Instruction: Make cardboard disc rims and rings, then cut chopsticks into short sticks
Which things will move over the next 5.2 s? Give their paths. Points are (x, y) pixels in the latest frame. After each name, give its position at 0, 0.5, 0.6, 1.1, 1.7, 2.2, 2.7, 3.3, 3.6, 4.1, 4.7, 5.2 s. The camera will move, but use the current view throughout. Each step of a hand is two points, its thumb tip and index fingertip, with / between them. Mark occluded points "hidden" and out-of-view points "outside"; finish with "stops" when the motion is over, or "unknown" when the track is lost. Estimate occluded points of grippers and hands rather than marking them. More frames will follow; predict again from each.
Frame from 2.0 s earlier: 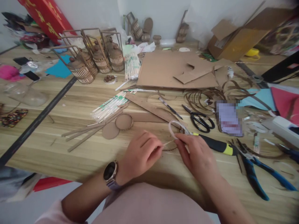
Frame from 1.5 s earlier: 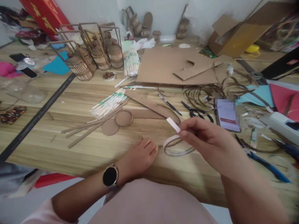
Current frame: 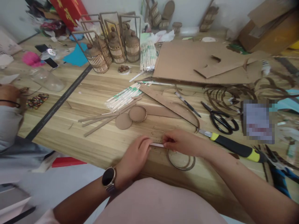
thin roll of white double-sided tape: (181, 157) (181, 157) (181, 158) (181, 158) (181, 158) (181, 158) (181, 157) (184, 156) (198, 157) (204, 162) stops
long narrow cardboard strip: (161, 146) (161, 146) (161, 146) (160, 146) (160, 146) (160, 146) (160, 146) (163, 146) (167, 146) (168, 147) (169, 147) (175, 148)
left hand: (148, 147)/(153, 143) (149, 143)/(154, 141) (149, 143)/(154, 142) (151, 144)/(155, 145) (153, 144)/(154, 147) (152, 145)/(154, 147) (155, 150)/(154, 149) (159, 147)/(158, 149) (158, 146)/(158, 149) (159, 148)/(160, 149) (158, 148)/(162, 146) (169, 153)/(169, 151)
right hand: (166, 144)/(167, 149) (165, 144)/(165, 149) (165, 144)/(165, 149) (165, 144)/(165, 149) (166, 144)/(165, 149) (166, 144)/(165, 148) (166, 144)/(165, 148) (168, 142)/(168, 148) (181, 146)/(184, 151) (186, 148)/(190, 152) stops

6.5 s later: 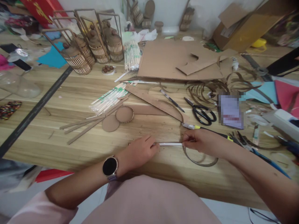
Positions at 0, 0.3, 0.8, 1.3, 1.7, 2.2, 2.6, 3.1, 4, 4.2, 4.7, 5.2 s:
thin roll of white double-sided tape: (200, 154) (200, 155) (201, 154) (197, 152) (196, 152) (196, 152) (204, 153) (208, 156) (210, 158) (210, 158) (195, 153) (197, 151)
long narrow cardboard strip: (161, 144) (162, 144) (162, 144) (158, 144) (161, 143) (143, 142) (156, 144) (157, 143) (157, 143) (157, 143) (143, 142) (141, 141)
left hand: (153, 149)/(153, 149) (154, 148)/(156, 147) (153, 148)/(161, 144) (149, 147)/(156, 143) (156, 149)/(157, 148) (171, 148)/(169, 148) (169, 148)/(168, 149) (170, 148)/(175, 145) (170, 149)/(175, 145) (170, 149)/(174, 146) (181, 144)/(181, 145) (176, 147)/(176, 152)
right hand: (182, 143)/(186, 147) (184, 143)/(187, 146) (184, 143)/(186, 145) (181, 144)/(182, 145) (180, 144)/(181, 145) (180, 144)/(182, 146) (187, 142)/(196, 149) (191, 143)/(196, 149) (193, 143)/(197, 150) (193, 143)/(196, 149) (188, 145)/(188, 150) (189, 146)/(178, 137)

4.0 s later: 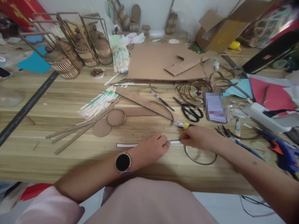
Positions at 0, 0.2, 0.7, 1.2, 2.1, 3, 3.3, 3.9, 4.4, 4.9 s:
thin roll of white double-sided tape: (200, 152) (200, 153) (186, 149) (187, 147) (185, 138) (167, 142) stops
long narrow cardboard strip: (149, 144) (149, 144) (136, 144) (133, 143) (109, 140) (118, 136) (141, 95) (140, 106) (138, 109) (142, 107)
black scissors: (188, 110) (188, 110) (188, 110) (188, 110) (188, 110) (188, 110) (188, 110) (188, 109) (186, 113) (198, 111)
left hand: (163, 148)/(167, 143) (163, 148)/(167, 144) (172, 142)/(172, 143) (167, 146)/(167, 151) (148, 126)/(149, 133) (156, 145)/(164, 140) (161, 143)/(169, 139) (157, 134)/(155, 119) (154, 131)/(149, 120) (156, 136)/(153, 117)
right hand: (184, 140)/(188, 146) (184, 140)/(187, 145) (178, 142)/(179, 147) (179, 144)/(169, 136) (180, 151)/(178, 156) (165, 145)/(163, 148) (175, 133)/(173, 138) (191, 114)/(189, 112) (189, 119)/(188, 115) (197, 115)/(198, 107)

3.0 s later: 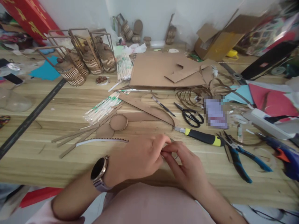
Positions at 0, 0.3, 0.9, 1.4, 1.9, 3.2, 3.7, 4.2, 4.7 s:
long narrow cardboard strip: (121, 140) (144, 102) (142, 111) (140, 114) (144, 112) (131, 106) (133, 107) (133, 109) (135, 111)
black scissors: (189, 115) (189, 115) (189, 115) (187, 118) (198, 117) (168, 157) (168, 155) stops
left hand: (158, 150)/(165, 145) (162, 148)/(170, 144) (159, 139)/(156, 124) (155, 136)/(150, 125) (157, 141)/(154, 122) (153, 136)/(144, 116) (153, 136)/(146, 115) (153, 137)/(146, 116) (149, 130)/(145, 116)
right hand: (166, 150)/(165, 153) (176, 138)/(174, 143) (192, 120)/(190, 118) (190, 125)/(189, 120) (197, 120)/(199, 113) (154, 161)/(160, 157) (156, 159)/(161, 159) (157, 159)/(160, 158) (156, 156)/(160, 158)

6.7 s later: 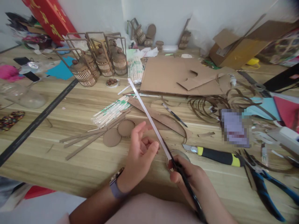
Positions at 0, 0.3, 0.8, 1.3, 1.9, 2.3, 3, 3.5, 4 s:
long narrow cardboard strip: (150, 119) (145, 120) (145, 122) (144, 121) (146, 124) (146, 124) (145, 124) (146, 124) (148, 128)
black scissors: (180, 170) (178, 175) (177, 173) (176, 172) (176, 173) (175, 172) (174, 168) stops
left hand: (156, 139)/(149, 125) (152, 136)/(154, 147) (156, 140)/(158, 149) (156, 140)/(157, 150) (157, 140)/(157, 151) (157, 140)/(159, 149) (157, 136)/(157, 144) (158, 136)/(156, 144) (159, 138)/(158, 146)
right hand: (167, 173)/(170, 173) (164, 174)/(169, 173) (160, 176)/(169, 170) (160, 170)/(169, 172) (158, 172)/(167, 168) (162, 168)/(168, 172) (155, 169)/(166, 164) (162, 162)/(167, 166) (164, 164)/(167, 166)

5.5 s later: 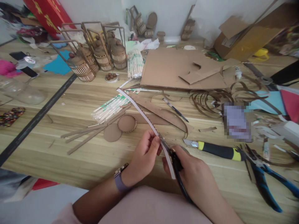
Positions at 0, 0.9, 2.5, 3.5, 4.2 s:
long narrow cardboard strip: (152, 128) (151, 129) (164, 142) (186, 148) (250, 157)
black scissors: (175, 162) (180, 151) (206, 123) stops
left hand: (161, 135)/(160, 142) (155, 133)/(156, 143) (163, 137)/(166, 139) (160, 145)/(158, 152) (171, 152)/(170, 156)
right hand: (172, 160)/(170, 161) (173, 145)/(180, 150) (177, 154)/(183, 167) (224, 144)/(228, 154) (181, 152)/(174, 149)

